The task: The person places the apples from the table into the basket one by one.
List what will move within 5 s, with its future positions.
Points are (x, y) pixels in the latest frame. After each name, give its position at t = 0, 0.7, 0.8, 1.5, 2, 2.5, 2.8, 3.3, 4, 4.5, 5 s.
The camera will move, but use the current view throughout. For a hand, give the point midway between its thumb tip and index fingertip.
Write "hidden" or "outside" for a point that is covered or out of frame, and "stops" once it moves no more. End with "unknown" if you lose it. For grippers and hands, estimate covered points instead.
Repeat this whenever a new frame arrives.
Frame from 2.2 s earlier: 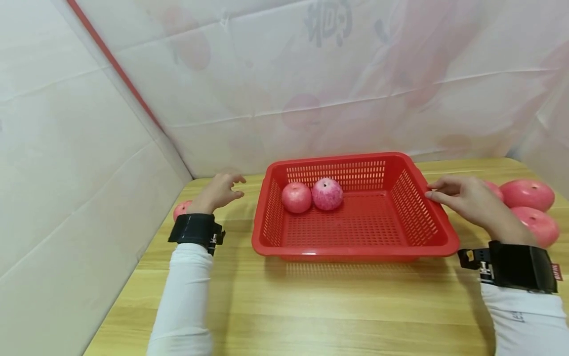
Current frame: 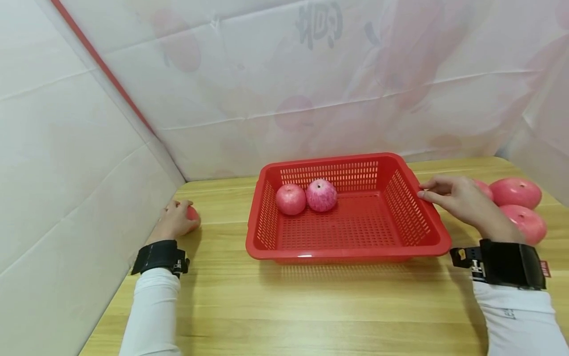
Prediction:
pink-red apple: (185, 217) (184, 217) (184, 217) (205, 204) (218, 195) (237, 181) (248, 174) (260, 169) (279, 166) (287, 166) (300, 165)
left hand: (193, 213) (194, 217) (196, 217) (214, 205) (227, 194) (247, 181) (258, 173) (270, 167) (291, 165) (299, 165) (310, 164)

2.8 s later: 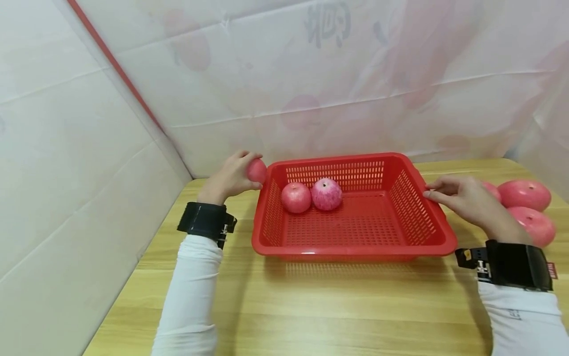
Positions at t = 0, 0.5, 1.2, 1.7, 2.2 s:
pink-red apple: (254, 172) (267, 167) (285, 165) (293, 165) (305, 165)
left hand: (264, 171) (276, 166) (297, 164) (305, 164) (315, 163)

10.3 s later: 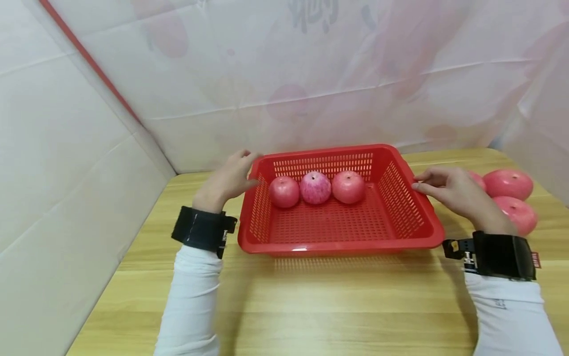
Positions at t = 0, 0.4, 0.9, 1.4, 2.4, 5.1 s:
left hand: (264, 170) (252, 185) (254, 194) stops
right hand: (422, 187) (422, 187) (422, 187) (422, 187) (479, 175) unknown

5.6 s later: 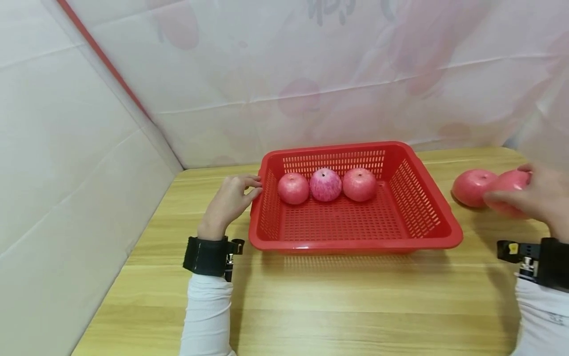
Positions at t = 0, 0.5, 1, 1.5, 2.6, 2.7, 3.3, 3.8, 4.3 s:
pink-red apple: hidden (491, 178) (479, 173) (471, 166) (447, 148) (445, 147) (421, 149) (404, 152) (390, 154)

